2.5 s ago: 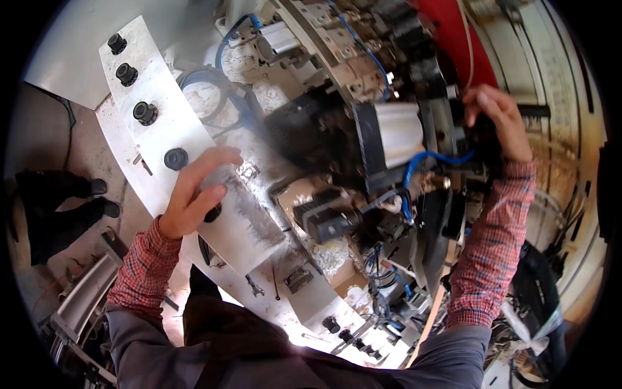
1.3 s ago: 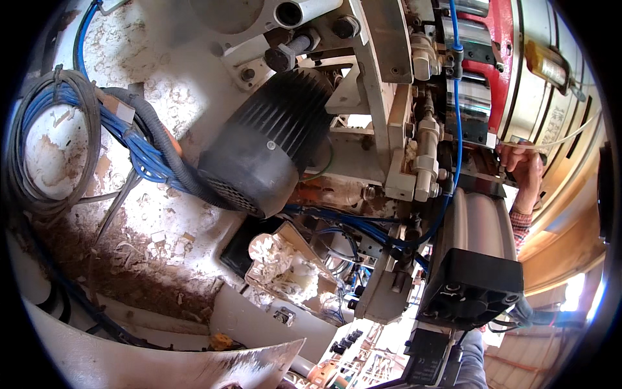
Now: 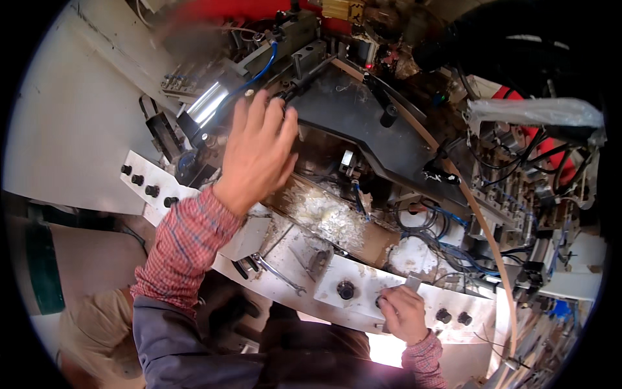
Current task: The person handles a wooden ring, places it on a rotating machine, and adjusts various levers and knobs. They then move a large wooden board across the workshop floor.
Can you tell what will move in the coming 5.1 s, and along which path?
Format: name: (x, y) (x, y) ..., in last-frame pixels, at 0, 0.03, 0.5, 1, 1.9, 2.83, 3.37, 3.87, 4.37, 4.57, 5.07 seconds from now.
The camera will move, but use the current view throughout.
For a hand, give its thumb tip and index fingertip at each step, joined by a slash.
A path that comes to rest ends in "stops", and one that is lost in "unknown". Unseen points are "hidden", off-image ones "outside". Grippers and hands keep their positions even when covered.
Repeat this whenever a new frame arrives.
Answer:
left hand: (288, 155)/(287, 113) (288, 145)/(287, 104) (288, 119)/(277, 105) (326, 112)/(321, 101) (357, 86)/(352, 84) (269, 108)/(272, 94) (266, 95)/(274, 82) (266, 98)/(270, 89) (280, 134)/(294, 101) (282, 139)/(291, 102) (302, 150)/(311, 112)
right hand: (381, 302)/(383, 296) (381, 299)/(383, 293) (312, 117)/(314, 105) unknown

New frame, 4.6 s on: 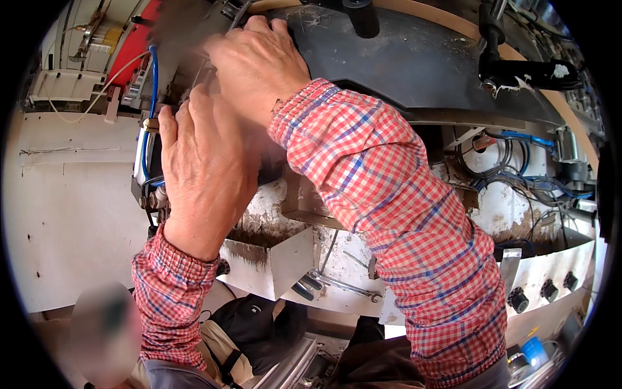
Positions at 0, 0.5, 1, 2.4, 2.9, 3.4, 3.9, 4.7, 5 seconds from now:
tan edge-banding strip: (570, 115) (570, 115) (570, 115) hidden (451, 27) hidden hidden (506, 43) (459, 35)
left hand: (243, 144)/(216, 94) (271, 145)/(246, 89) (309, 86)/(287, 40) (286, 254)/(261, 237) (294, 257)/(266, 239) (293, 258)/(285, 253) (298, 269)/(289, 256) (299, 271)/(286, 253) (280, 263)/(258, 246)
right hand: (222, 72)/(219, 50) (239, 62)/(235, 39) (431, 244)/(413, 224) (508, 64)/(501, 54) (512, 56)/(507, 49) (539, 78)/(534, 61) (555, 87)/(559, 81) (546, 84)/(544, 76) (532, 103)/(524, 66)

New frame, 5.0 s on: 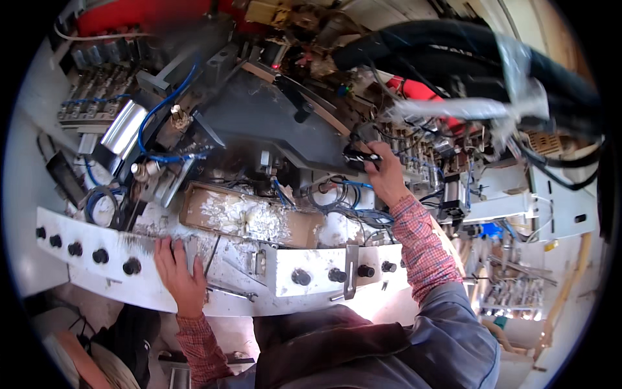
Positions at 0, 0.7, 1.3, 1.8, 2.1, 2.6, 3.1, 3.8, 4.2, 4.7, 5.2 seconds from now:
tan edge-banding strip: (335, 123) (416, 217) (417, 216) (416, 214) (418, 215) (416, 214) (416, 215) (415, 215) stops
black clamp lever with chipped paint: (362, 156) (344, 142) (343, 141) (330, 144) (336, 148) (342, 151) (344, 152) (345, 153) (348, 153) (364, 153) (359, 154)
left hand: (194, 257)/(179, 240) (343, 145)/(320, 125) (329, 134)/(318, 128) (317, 116)/(315, 127) (319, 119)/(320, 131) (327, 122)/(320, 131) (321, 120)/(322, 132) (320, 120)/(318, 131) (322, 122)/(317, 133) (336, 135)/(322, 135) (328, 140)/(317, 131)
right hand: (368, 165)/(369, 147) (356, 153)/(346, 134) (365, 139)/(355, 130) (362, 143)/(353, 132) (364, 144)/(355, 132) (361, 142)/(353, 129) (362, 140)/(352, 129) (356, 139)/(347, 128) (360, 143)/(351, 131) (361, 140)/(351, 129) (354, 137)/(348, 129)

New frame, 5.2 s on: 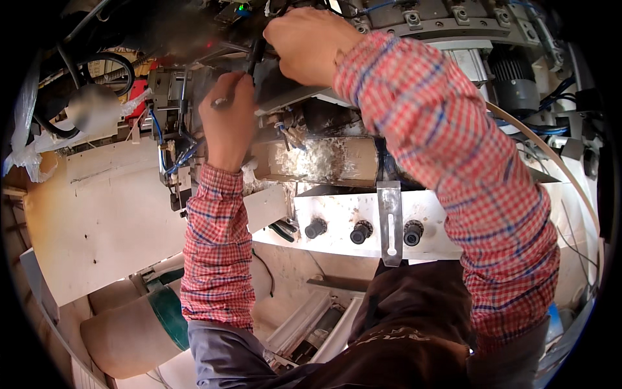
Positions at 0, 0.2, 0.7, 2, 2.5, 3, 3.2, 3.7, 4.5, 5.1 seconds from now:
tan edge-banding strip: (520, 126) (463, 98) (463, 98) (508, 78) (563, 119) outside outside outside (475, 3) (489, 10)
left hand: (247, 82)/(243, 77) (250, 93)/(227, 71) (236, 83)/(231, 74) (255, 206)/(229, 195) (256, 219)/(237, 209) (270, 232)/(250, 208) (271, 233)/(254, 211) (271, 240)/(265, 227) (263, 237)/(259, 224) (268, 238)/(269, 223)
right hand: (282, 47)/(279, 40) (324, 98)/(323, 84) (451, 246)/(455, 235) (339, 45)/(332, 42) (340, 35)/(331, 28) (361, 40)/(329, 27) (332, 38)/(334, 34) (354, 33)/(346, 25) (375, 27)/(393, 23) (363, 31)/(368, 27)

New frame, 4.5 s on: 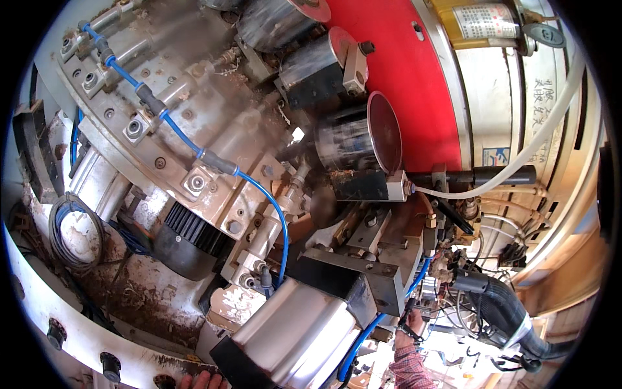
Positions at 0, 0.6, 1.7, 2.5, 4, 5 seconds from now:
tan edge-banding strip: (392, 279) (390, 281) (402, 211) (367, 313) stops
left hand: outside/(222, 384) outside/(208, 374) (169, 388)/(192, 373) (134, 369)/(136, 349) outside outside
right hand: (405, 310)/(404, 308) (398, 303)/(399, 303) (407, 297)/(410, 293) (384, 334)/(401, 324) outside outside

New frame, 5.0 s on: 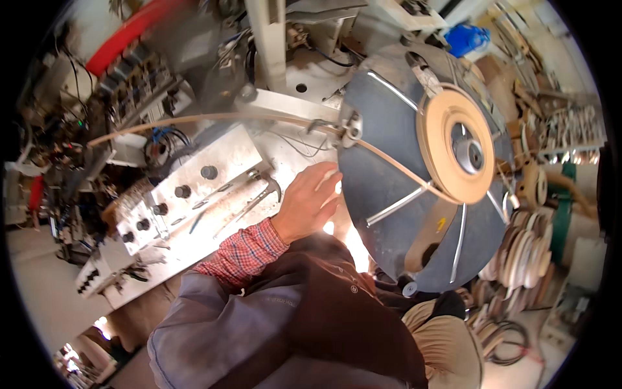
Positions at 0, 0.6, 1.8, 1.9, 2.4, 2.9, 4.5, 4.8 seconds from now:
left hand: (337, 199)/(340, 175) (328, 155)/(329, 145) (345, 228)/(352, 214) (372, 234)/(381, 218) (538, 308)/(559, 264) (560, 303)/(582, 287) (532, 134)/(535, 131) (475, 124)/(470, 121)
right hand: (375, 249)/(373, 248) (386, 283)/(387, 285) (369, 273)/(368, 272) (374, 270)/(373, 269) (386, 284)/(384, 284) (426, 283)/(423, 283) (527, 134)/(528, 128) (511, 157)/(508, 156)

